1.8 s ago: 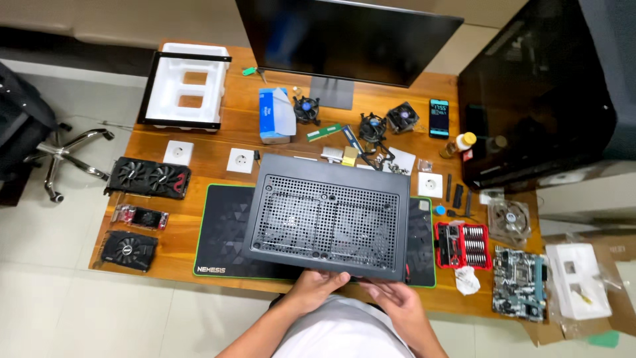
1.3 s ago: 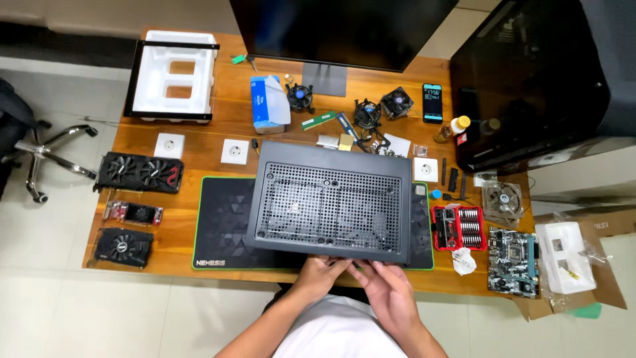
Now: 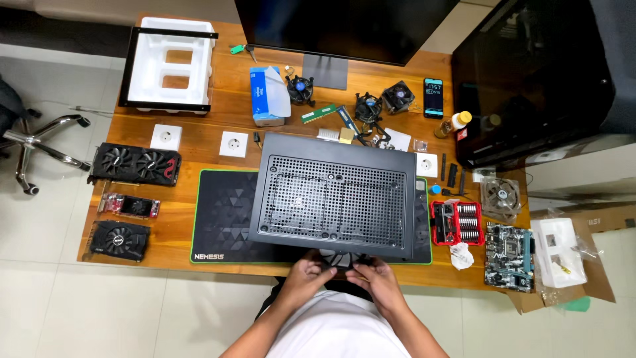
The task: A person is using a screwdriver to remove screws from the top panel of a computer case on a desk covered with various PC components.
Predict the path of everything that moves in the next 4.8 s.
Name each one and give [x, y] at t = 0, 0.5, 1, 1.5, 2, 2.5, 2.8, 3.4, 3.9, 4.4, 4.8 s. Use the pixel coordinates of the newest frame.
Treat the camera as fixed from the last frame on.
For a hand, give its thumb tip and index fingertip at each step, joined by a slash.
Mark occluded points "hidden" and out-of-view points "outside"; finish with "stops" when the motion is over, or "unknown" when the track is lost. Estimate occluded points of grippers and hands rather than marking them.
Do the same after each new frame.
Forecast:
red and black screwdriver: hidden hidden hidden [406, 235] [403, 231] [450, 211] [473, 209] [371, 180] [365, 174] [351, 166] [340, 155]
left hand: [335, 269]/[318, 264] [324, 249]/[325, 251] [311, 242]/[314, 233] [339, 270]/[338, 255] [397, 300]/[401, 278] [354, 245]/[360, 231] [318, 207]/[324, 188] [314, 182]/[325, 172] [312, 178]/[327, 175] [315, 176]/[326, 172] [335, 170]/[346, 159]
right hand: [355, 265]/[359, 265] [346, 249]/[344, 248] [361, 268]/[360, 263] [404, 245]/[410, 241] [401, 238]/[404, 240] [459, 217]/[457, 209] [473, 210]/[474, 199] [364, 181]/[369, 180] [354, 172]/[358, 169] [348, 170]/[351, 168] [346, 160]/[348, 157]

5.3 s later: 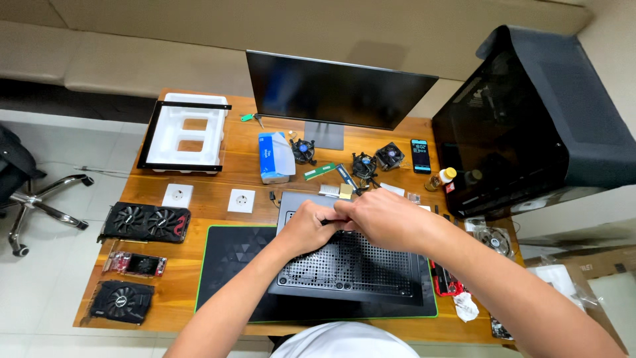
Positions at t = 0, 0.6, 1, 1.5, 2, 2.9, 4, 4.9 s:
right hand: [348, 224]/[354, 226] [356, 234]/[356, 236] [368, 220]/[371, 221] [363, 223]/[355, 223] [361, 215]/[358, 213] [350, 214]/[364, 212] [348, 212]/[368, 220] [363, 218]/[363, 213]

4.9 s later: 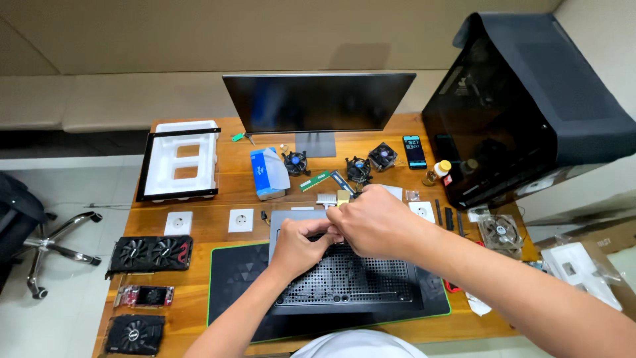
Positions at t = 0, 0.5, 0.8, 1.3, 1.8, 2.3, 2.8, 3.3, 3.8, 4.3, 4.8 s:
left hand: [341, 235]/[342, 223] [343, 237]/[345, 234] [346, 242]/[350, 232] [342, 239]/[343, 228] [343, 239]/[346, 231] [336, 236]/[343, 224] [339, 239]/[343, 239] [344, 240]/[341, 230] [342, 241]/[343, 237] [345, 240]/[337, 230] [337, 234]/[336, 240]
right hand: [348, 228]/[349, 222] [342, 229]/[359, 229] [346, 238]/[356, 231] [349, 236]/[345, 236] [350, 235]/[349, 228] [342, 236]/[345, 231] [348, 240]/[346, 236] [345, 238]/[347, 233] [349, 236]/[346, 239] [333, 241]/[335, 231] [346, 236]/[339, 243]

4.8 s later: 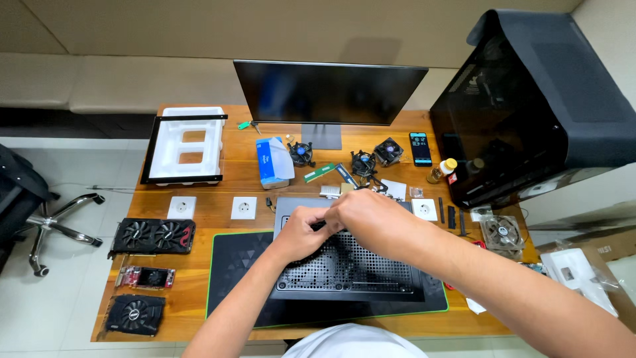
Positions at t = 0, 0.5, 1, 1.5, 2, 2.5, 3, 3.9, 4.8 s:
red and black screwdriver: hidden hidden hidden [332, 218] [341, 216] hidden hidden hidden [332, 205]
left hand: [343, 224]/[341, 230] [348, 232]/[340, 219] [341, 228]/[337, 219] [349, 228]/[339, 224] [347, 224]/[340, 221] [347, 228]/[341, 219] [349, 227]/[348, 219] [347, 226]/[346, 221] [344, 222]/[341, 211]
right hand: [352, 225]/[344, 232] [353, 228]/[349, 228] [340, 228]/[344, 221] [337, 227]/[337, 217] [340, 224]/[341, 214] [344, 220]/[344, 216] [351, 221]/[344, 220] [342, 227]/[338, 219] [350, 239]/[349, 229]

